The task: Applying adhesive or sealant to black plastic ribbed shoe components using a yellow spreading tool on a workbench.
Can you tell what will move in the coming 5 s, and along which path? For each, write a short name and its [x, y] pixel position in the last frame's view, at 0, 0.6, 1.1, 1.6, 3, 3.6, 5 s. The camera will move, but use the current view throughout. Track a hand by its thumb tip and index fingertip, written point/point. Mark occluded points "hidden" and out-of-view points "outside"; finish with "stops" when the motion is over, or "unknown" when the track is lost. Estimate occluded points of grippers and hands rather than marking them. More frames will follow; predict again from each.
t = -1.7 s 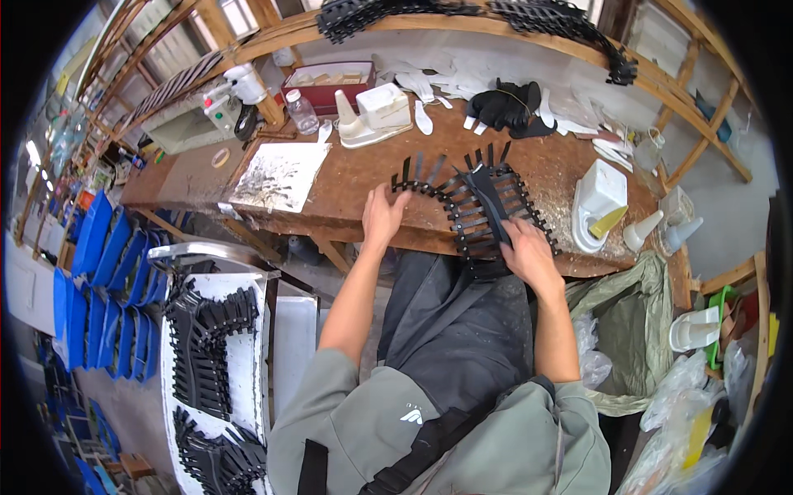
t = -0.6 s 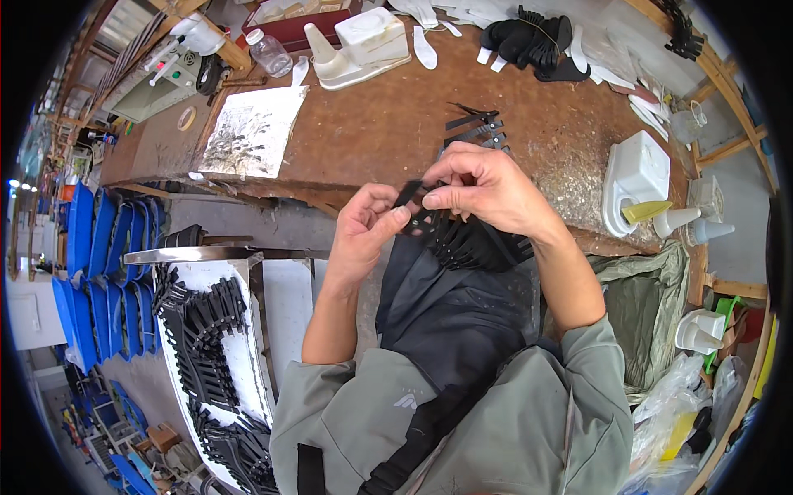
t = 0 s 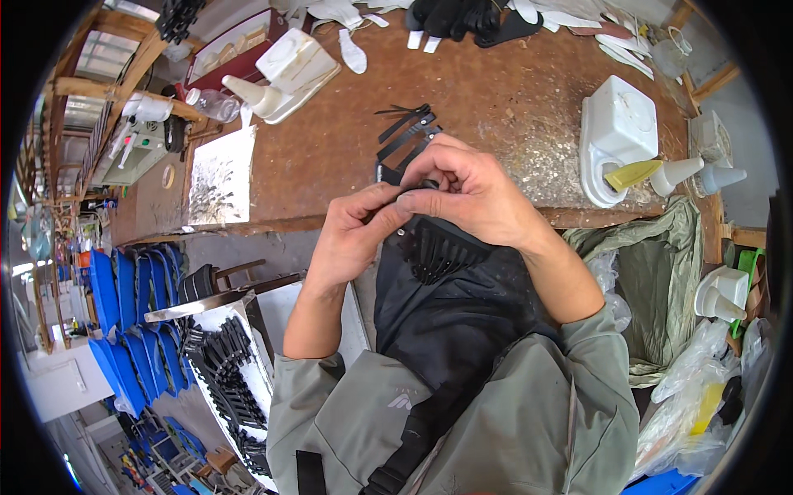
black ribbed shoe upper: [440, 245] [444, 218] [459, 222] [470, 224] [482, 241] [507, 210] [440, 255]
yellow glue brush: [633, 173] [633, 173] [678, 202] [636, 216] [615, 198] [639, 193] [422, 202]
left hand: [408, 213]/[416, 203] [406, 186]/[411, 184] [427, 171]/[432, 165] [462, 169]/[468, 163] [516, 193]/[526, 180] [525, 195]/[531, 181] [311, 216]/[325, 205]
right hand: [411, 208]/[412, 192] [629, 183]/[658, 169] [672, 208]/[683, 192] [641, 212]/[637, 206] [606, 194]/[611, 175] [637, 192]/[643, 169] [388, 191]/[380, 196]

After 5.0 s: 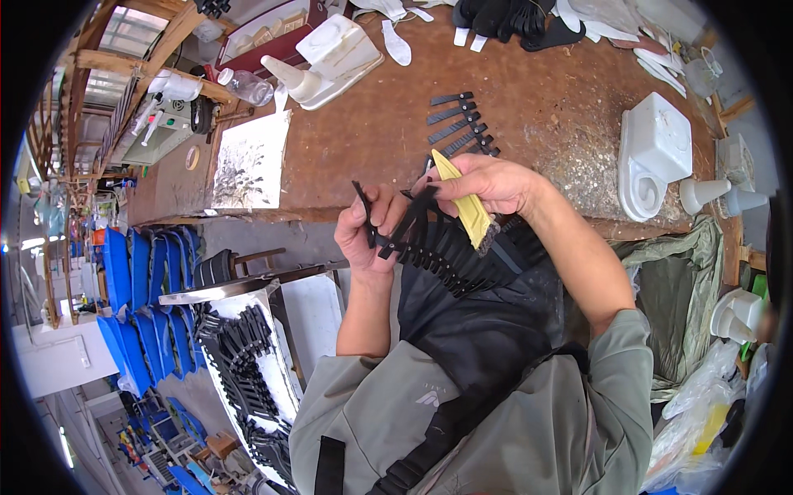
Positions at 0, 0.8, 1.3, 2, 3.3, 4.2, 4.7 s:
black ribbed shoe upper: [477, 257] [459, 247] [453, 249] [462, 234] [374, 177] [417, 178] [452, 174]
yellow glue brush: [465, 202] [428, 192] [415, 192] [440, 153] [599, 155] [558, 216] [574, 167]
left hand: [353, 208]/[370, 198] [350, 203]/[353, 190] [400, 213]/[398, 214] [404, 214]/[411, 202] [337, 97]/[316, 83] [500, 159]/[509, 156] [538, 202]/[536, 203]
right hand: [433, 188]/[423, 193] [395, 186]/[407, 191] [384, 194]/[399, 202] [426, 154]/[426, 139] [570, 132]/[571, 129] [533, 199]/[538, 205] [556, 186]/[558, 180]

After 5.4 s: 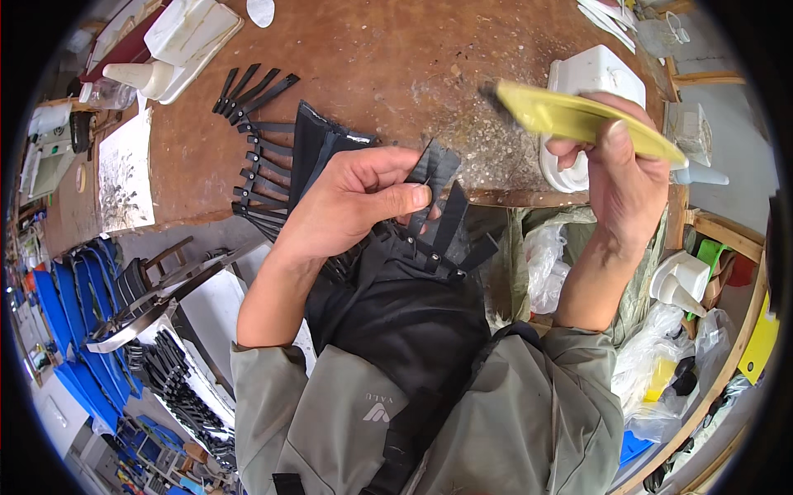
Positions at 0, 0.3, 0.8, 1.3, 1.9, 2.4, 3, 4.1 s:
black ribbed shoe upper: [310, 167] [310, 161] [312, 154] [304, 169] [314, 181] [323, 178] [325, 171] [300, 163]
yellow glue brush: [582, 121] [521, 139] [523, 184] [492, 208] [480, 207] [575, 176] [568, 184] [575, 150]
left hand: [428, 195]/[444, 178] [421, 194]/[436, 163] [419, 189]/[434, 158] [411, 132]/[419, 124] [463, 165]/[462, 159] [469, 196]/[473, 187] [467, 192]/[470, 183] [279, 260]/[296, 255]
right hand: [586, 121]/[566, 103] [511, 143]/[508, 122] [521, 164]/[523, 143] [476, 195]/[467, 178] [456, 193]/[463, 217] [598, 169]/[588, 145] [579, 174]/[577, 150] [649, 143]/[660, 152]

